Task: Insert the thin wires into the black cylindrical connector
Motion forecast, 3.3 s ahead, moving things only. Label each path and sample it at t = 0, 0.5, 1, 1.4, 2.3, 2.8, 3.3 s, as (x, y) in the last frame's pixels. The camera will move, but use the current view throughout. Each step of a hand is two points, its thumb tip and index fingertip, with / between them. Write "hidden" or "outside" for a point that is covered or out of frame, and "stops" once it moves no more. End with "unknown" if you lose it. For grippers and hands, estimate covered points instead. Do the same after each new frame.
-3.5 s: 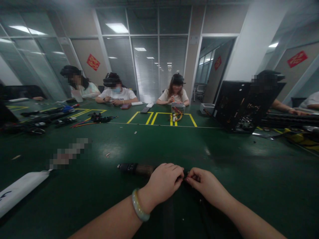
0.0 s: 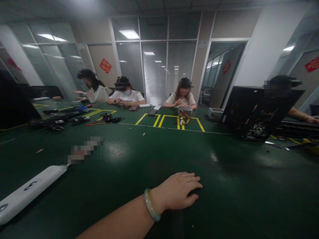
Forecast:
black cylindrical connector with cable: hidden hidden (231, 172) (158, 174) (162, 171) (160, 169) (160, 174)
left hand: (199, 199)/(205, 187) (201, 198)/(206, 187) (204, 199)/(210, 175) (196, 178)/(196, 167) (192, 185)/(192, 170) (188, 182)/(187, 172) (190, 188)/(189, 181)

